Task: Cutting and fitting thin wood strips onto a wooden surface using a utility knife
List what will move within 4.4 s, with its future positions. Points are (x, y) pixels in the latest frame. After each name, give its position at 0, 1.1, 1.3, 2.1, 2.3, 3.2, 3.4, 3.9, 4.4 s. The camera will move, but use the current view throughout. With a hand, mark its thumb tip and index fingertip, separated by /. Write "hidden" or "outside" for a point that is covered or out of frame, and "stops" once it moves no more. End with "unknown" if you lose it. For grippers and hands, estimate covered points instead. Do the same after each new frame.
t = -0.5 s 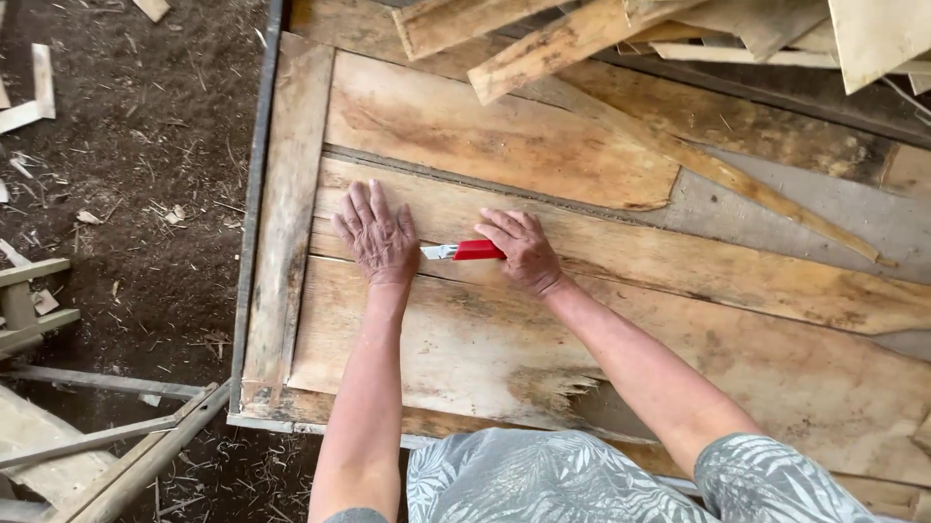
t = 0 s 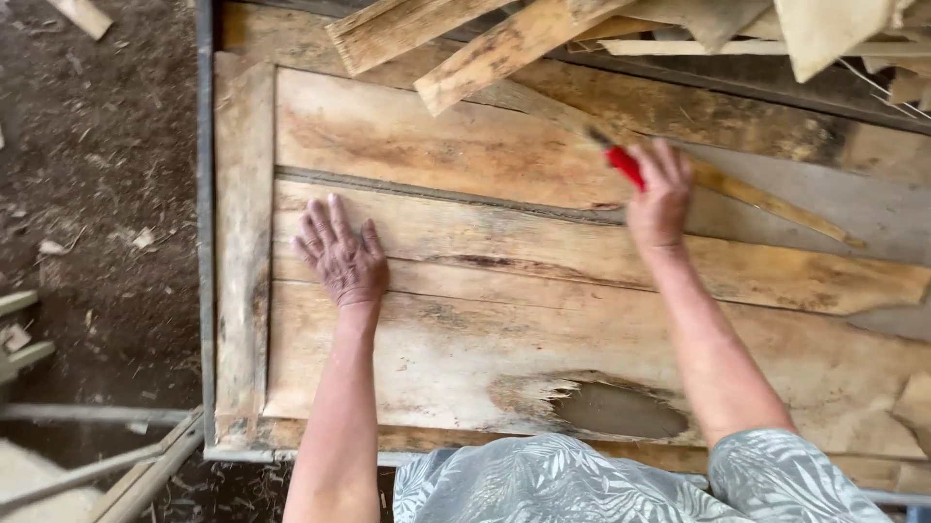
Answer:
red utility knife: (620, 161) (494, 224) (493, 227) (556, 318) (567, 338) (567, 351) (562, 329) (606, 338) (613, 346)
long thin wood strip: (695, 171) (537, 216) (532, 218) (599, 308) (613, 335) (554, 372) (532, 352) (512, 343) (512, 358)
left hand: (371, 223)/(333, 196) (373, 223)/(334, 194) (371, 221)/(331, 195) (372, 222)/(327, 198) (373, 220)/(329, 197) (430, 322)/(426, 320) (398, 336)/(392, 341) (353, 350)/(345, 358) (367, 354)/(295, 357)
right hand: (631, 173)/(628, 145) (526, 217)/(502, 207) (524, 222)/(500, 209) (582, 314)/(576, 314) (591, 336)/(589, 336) (568, 389)/(564, 370) (561, 361)/(563, 351) (607, 354)/(609, 341) (608, 370)/(612, 357)

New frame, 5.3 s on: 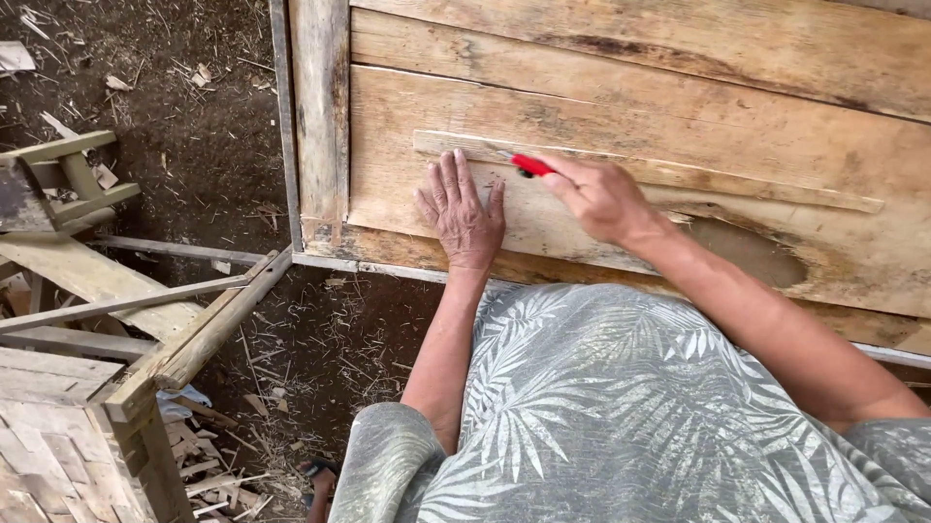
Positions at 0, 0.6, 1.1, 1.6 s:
red utility knife: (528, 164) (452, 142) (449, 144) (463, 146)
right hand: (549, 179)/(532, 160) (466, 151)/(457, 133) (465, 153)/(454, 135) (481, 154)/(469, 137)

